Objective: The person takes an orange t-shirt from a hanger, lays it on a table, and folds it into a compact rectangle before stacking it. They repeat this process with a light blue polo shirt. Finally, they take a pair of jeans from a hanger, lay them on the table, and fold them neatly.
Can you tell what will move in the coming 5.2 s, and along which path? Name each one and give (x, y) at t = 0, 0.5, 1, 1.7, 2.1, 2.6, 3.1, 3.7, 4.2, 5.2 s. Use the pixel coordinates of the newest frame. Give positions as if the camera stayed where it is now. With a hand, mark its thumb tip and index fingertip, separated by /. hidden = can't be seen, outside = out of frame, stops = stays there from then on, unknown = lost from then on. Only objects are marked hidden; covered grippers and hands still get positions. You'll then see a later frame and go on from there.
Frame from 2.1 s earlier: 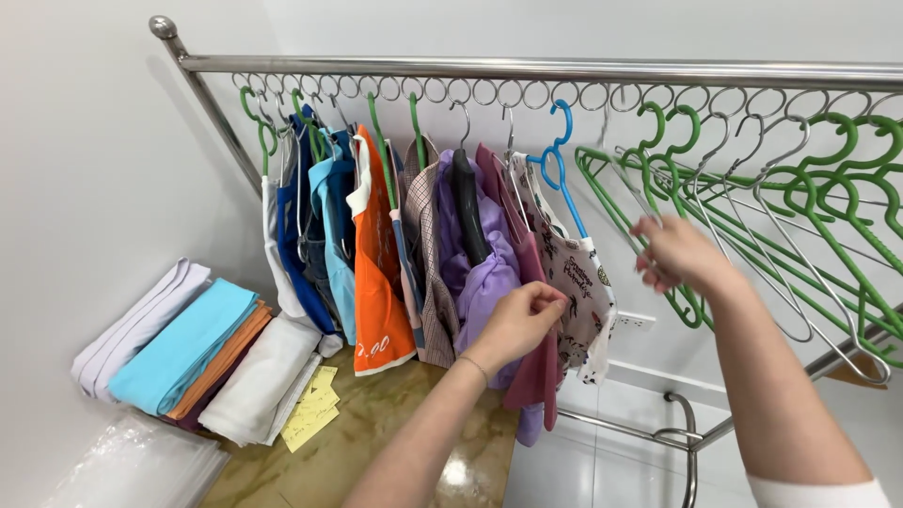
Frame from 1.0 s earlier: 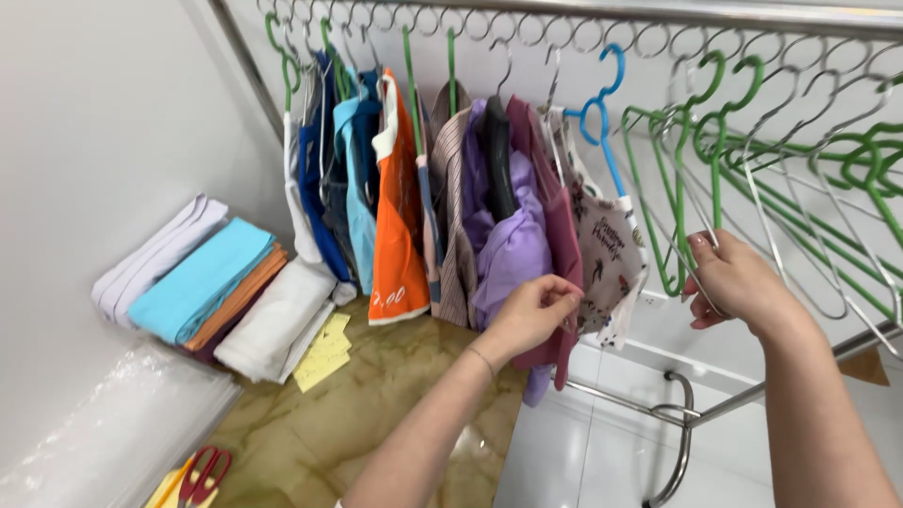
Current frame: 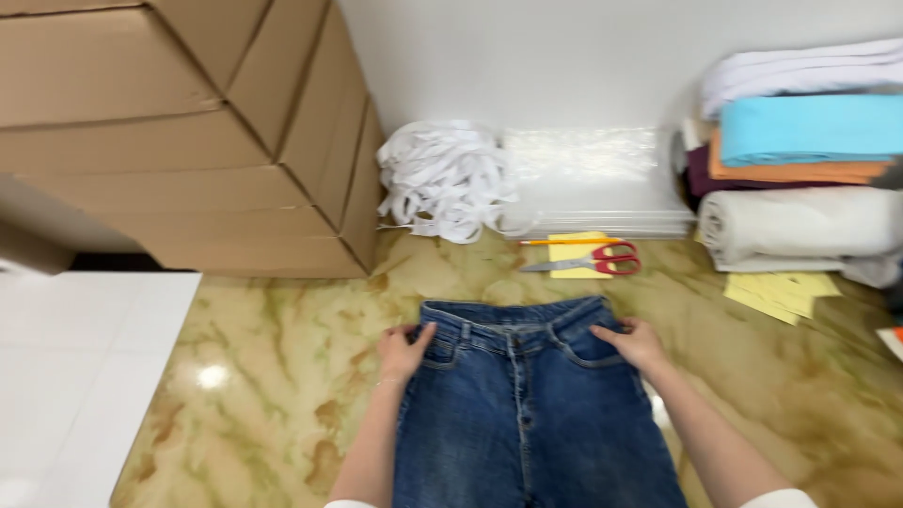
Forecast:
blue denim jeans: (529, 416) (529, 417) outside outside outside outside outside outside outside (515, 402)
left hand: (435, 324)/(415, 328) (409, 332)/(397, 318) outside outside outside unknown
right hand: (591, 327)/(617, 322) (633, 317)/(640, 278) outside/(773, 492) outside outside outside outside outside outside (735, 485)/(745, 482)

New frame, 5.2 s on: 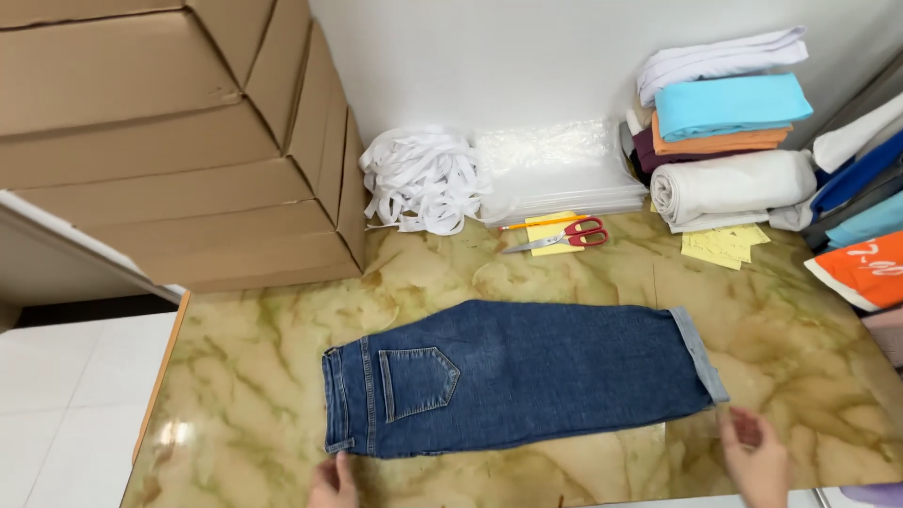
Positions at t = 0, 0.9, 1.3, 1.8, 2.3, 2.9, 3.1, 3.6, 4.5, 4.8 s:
blue denim jeans: (519, 377) (519, 377) (516, 377) (522, 380) (535, 372) (581, 340) (581, 337) (589, 340) (590, 341) (582, 341)
left hand: (342, 453)/(342, 464) (400, 406)/(366, 410) (474, 360)/(461, 324) (347, 413)/(326, 416) (374, 434)/(370, 439) (488, 495)/(491, 482) (452, 470)/(435, 459) (469, 437)/(473, 410) (500, 382)/(480, 363) (482, 442)/(504, 388)
right hand: (723, 414)/(731, 411) (655, 339)/(690, 315) (552, 340)/(558, 307) (577, 371)/(580, 342) (495, 446)/(487, 408) (500, 494)/(485, 445) (495, 462)/(493, 441) (530, 470)/(542, 469) (486, 457)/(510, 406) (495, 451)/(510, 407)

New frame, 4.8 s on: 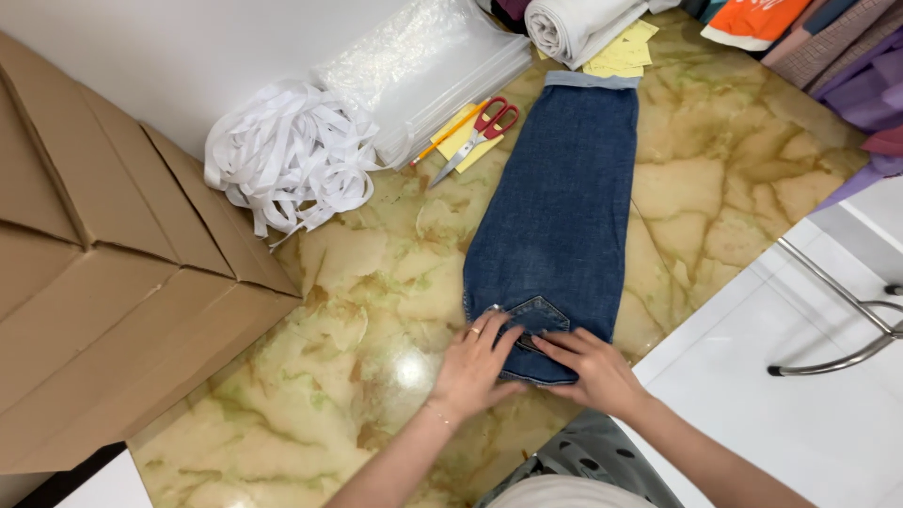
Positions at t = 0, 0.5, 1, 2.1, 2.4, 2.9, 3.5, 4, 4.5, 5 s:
blue denim jeans: (557, 233) (552, 260) (543, 259) (542, 288) (550, 290) (543, 278) (525, 285) (520, 287) (529, 289) (544, 300)
left hand: (527, 387)/(517, 326) (517, 371)/(495, 324) (498, 330)/(478, 339) (517, 395)/(520, 340) (497, 334)/(494, 313) (494, 281)/(485, 289) (484, 306)/(487, 265) (482, 305)/(489, 266) (502, 340)/(491, 301) (486, 345)/(500, 324)
right hand: (541, 386)/(533, 339) (556, 351)/(556, 328) (542, 337)/(567, 332) (555, 399)/(548, 353) (557, 351)/(560, 322) (563, 365)/(533, 311) (526, 393)/(490, 312) (499, 393)/(470, 338) (501, 382)/(497, 318) (537, 397)/(559, 322)

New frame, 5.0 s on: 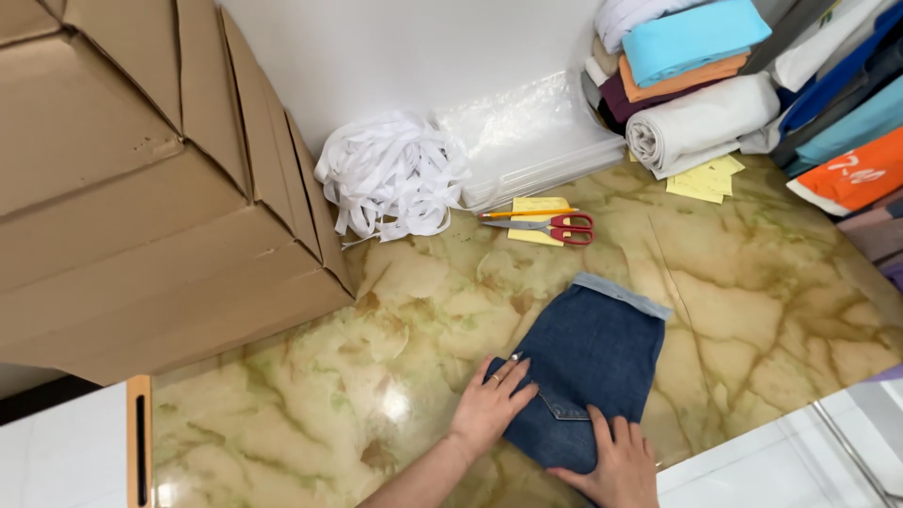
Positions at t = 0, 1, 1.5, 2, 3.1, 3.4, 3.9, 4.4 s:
blue denim jeans: (581, 378) (603, 367) (618, 364) (622, 334) (606, 342) (647, 236) (706, 130) (708, 82)
left hand: (516, 402)/(535, 387) (554, 355)/(551, 300) (614, 334)/(596, 312) (602, 274)/(602, 259) (605, 319)/(604, 320) (640, 214)/(647, 221) (673, 122)/(636, 132) (691, 87)/(639, 110)
right hand: (548, 473)/(591, 405) (607, 420)/(609, 394) (634, 395)/(650, 350) (630, 397)/(618, 332) (619, 360)/(618, 341) (703, 285)/(715, 258) (774, 118)/(766, 116) (767, 44)/(758, 65)

